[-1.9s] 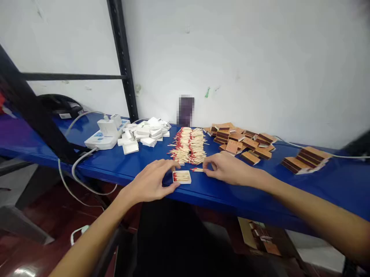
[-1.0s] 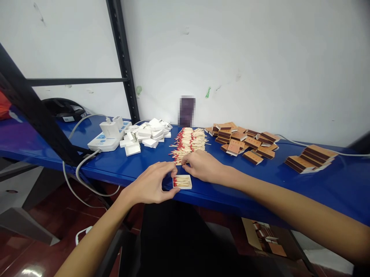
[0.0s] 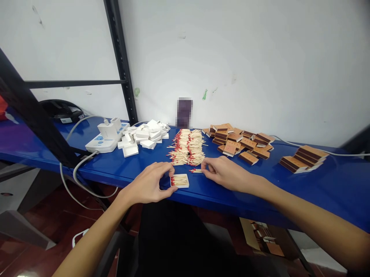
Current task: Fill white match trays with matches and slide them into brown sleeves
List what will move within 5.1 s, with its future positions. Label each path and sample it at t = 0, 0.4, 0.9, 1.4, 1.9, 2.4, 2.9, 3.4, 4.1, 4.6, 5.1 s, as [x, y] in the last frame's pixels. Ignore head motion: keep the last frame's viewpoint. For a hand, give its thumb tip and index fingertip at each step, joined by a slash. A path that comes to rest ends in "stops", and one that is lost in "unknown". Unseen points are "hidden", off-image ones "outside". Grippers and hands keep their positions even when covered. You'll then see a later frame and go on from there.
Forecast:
small bunch of red-tipped matches: [197, 171] [197, 172] [197, 174] [196, 175] [196, 175] [195, 174] [184, 172] [181, 177] stops
left hand: [175, 187]/[172, 180] [175, 187]/[171, 180] [175, 187]/[172, 180] [175, 187]/[171, 180] [174, 186]/[169, 180] [175, 185]/[171, 177] [176, 184]/[175, 167] [177, 185]/[175, 176] [178, 185]/[176, 175] [179, 184]/[167, 181] [177, 184]/[172, 174]
right hand: [205, 171]/[206, 175] [201, 173]/[200, 172] [201, 174]/[202, 175] [202, 178]/[204, 178] [202, 178]/[202, 178] [203, 180]/[207, 180] [191, 178]/[198, 176] [187, 177]/[189, 179] [181, 178]/[182, 179] [181, 176]/[181, 177] [188, 173]/[189, 177]

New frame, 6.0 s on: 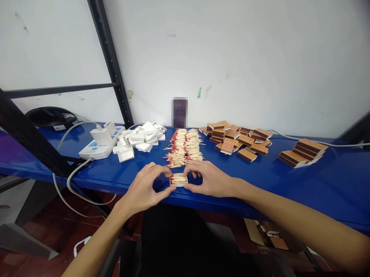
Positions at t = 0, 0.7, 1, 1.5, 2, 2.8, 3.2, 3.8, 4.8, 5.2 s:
white match tray: [179, 180] [177, 179] [177, 180] [178, 181] [178, 181] [181, 181] [181, 183] [176, 185] [177, 188] [177, 183]
left hand: [174, 186]/[170, 177] [175, 185]/[174, 178] [175, 186]/[174, 179] [175, 187]/[179, 179] [176, 187]/[178, 176] [173, 184]/[176, 172] [173, 188]/[177, 177] [167, 190]/[163, 188] [168, 194]/[160, 189] [171, 190]/[173, 177]
right hand: [185, 187]/[186, 180] [178, 186]/[178, 177] [182, 181]/[178, 176] [182, 179]/[178, 176] [180, 182]/[176, 177] [185, 188]/[182, 176] [197, 163]/[194, 156] [181, 170]/[179, 168] [187, 173]/[183, 170] [186, 170]/[186, 171]

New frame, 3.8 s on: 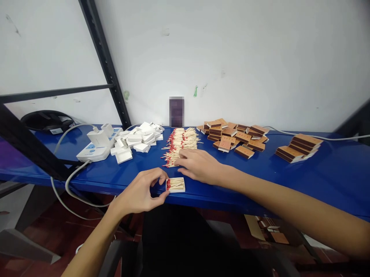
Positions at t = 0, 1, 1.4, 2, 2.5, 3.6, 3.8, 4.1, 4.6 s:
white match tray: [175, 185] [176, 188] [176, 183] [176, 183] [176, 183] [172, 192] stops
left hand: [166, 190]/[162, 188] [168, 194]/[159, 189] [170, 189]/[172, 177] [172, 193]/[177, 171] [172, 192]/[177, 172] [167, 200]/[174, 187] [168, 201]/[172, 188] [168, 201]/[171, 187] [169, 200]/[174, 187]
right hand: [180, 170]/[178, 168] [186, 172]/[182, 169] [184, 169]/[185, 170] [181, 167]/[183, 171] [182, 162]/[184, 166] [190, 177]/[186, 176] [188, 176]/[188, 178] [187, 178]/[188, 179] [183, 179]/[182, 177]

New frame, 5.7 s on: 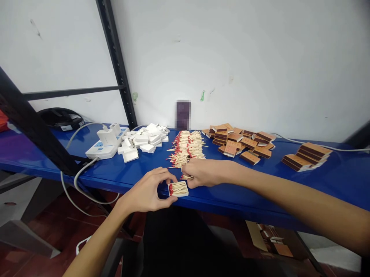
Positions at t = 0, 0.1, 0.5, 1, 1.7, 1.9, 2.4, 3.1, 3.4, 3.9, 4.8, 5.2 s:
small bunch of red-tipped matches: [187, 177] [187, 176] [181, 183] [179, 184] [181, 183] [181, 183] [182, 183] hidden hidden hidden hidden hidden
brown matchbox sleeve: [250, 158] [250, 158] [250, 158] [250, 158] [250, 158] [250, 158] [250, 158] [250, 158] [250, 158] [250, 158] [250, 161] [209, 186]
left hand: [174, 199]/[176, 186] [176, 197]/[177, 186] [178, 196]/[175, 182] [180, 196]/[175, 185] [180, 194]/[174, 188] [179, 193]/[175, 187] [180, 194]/[175, 188] [177, 189]/[176, 182] [174, 184]/[175, 182] [178, 184]/[176, 181] [178, 188]/[184, 183] [178, 190]/[182, 177]
right hand: [191, 184]/[195, 183] [191, 181]/[196, 181] [183, 190]/[188, 187] [184, 187]/[182, 188] [187, 184]/[187, 185] [185, 184]/[183, 182] [184, 181]/[188, 185] [186, 184]/[185, 182] [186, 190]/[181, 178] [187, 189]/[185, 182] [245, 164]/[246, 165] [207, 195]/[205, 188]

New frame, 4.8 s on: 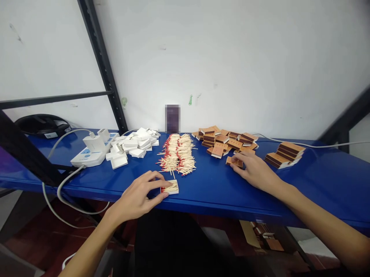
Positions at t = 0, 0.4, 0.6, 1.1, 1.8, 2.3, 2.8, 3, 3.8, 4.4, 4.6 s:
white match tray: [169, 187] [170, 188] [169, 189] [169, 191] [170, 190] [173, 190] [176, 191] [177, 191] hidden hidden hidden
brown matchbox sleeve: [235, 162] [195, 189] [187, 188] [185, 188] [187, 188] [189, 189] [192, 188] [192, 190] [178, 196] [292, 149] [290, 148]
left hand: [166, 193]/[174, 187] [167, 194]/[171, 181] [167, 195]/[169, 179] [166, 197]/[167, 184] [166, 196]/[173, 191] [168, 196]/[175, 194] [168, 195]/[178, 193] [168, 195]/[179, 193] [176, 204]/[176, 177] [129, 168]/[126, 161] [128, 169]/[126, 164]
right hand: [232, 164]/[233, 166] [195, 198]/[194, 191] [184, 196]/[183, 190] [181, 199]/[179, 189] [182, 200]/[179, 188] [185, 200]/[183, 189] [190, 198]/[187, 189] [189, 199]/[186, 189] [178, 202]/[171, 199] [285, 152]/[284, 147] [277, 157]/[277, 157]

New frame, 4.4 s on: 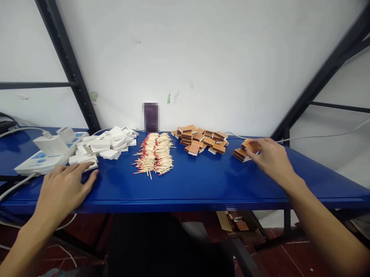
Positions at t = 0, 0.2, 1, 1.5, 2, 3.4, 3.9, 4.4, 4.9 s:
white match tray: [87, 164] [88, 164] [140, 186] [139, 188] [140, 188] [143, 190] [144, 195] [143, 191] [144, 190]
brown matchbox sleeve: [194, 148] [194, 148] [194, 149] [194, 163] stops
single red-tipped match: hidden hidden hidden hidden hidden [152, 181] [156, 181] [143, 192] [145, 186]
left hand: [98, 172]/[96, 165] [98, 173]/[96, 168] [141, 192]/[145, 189] [142, 191]/[146, 182] [138, 185]/[142, 180] [137, 188]/[140, 177] [141, 204]/[141, 192] [142, 198]/[141, 188] [142, 198]/[140, 186]
right hand: [247, 148]/[247, 144] [242, 154]/[242, 153] [198, 155]/[194, 150] [194, 169]/[191, 163] [153, 178]/[146, 178] [156, 185]/[154, 189] [160, 180]/[155, 181] [147, 192]/[146, 197] [172, 171]/[170, 170]

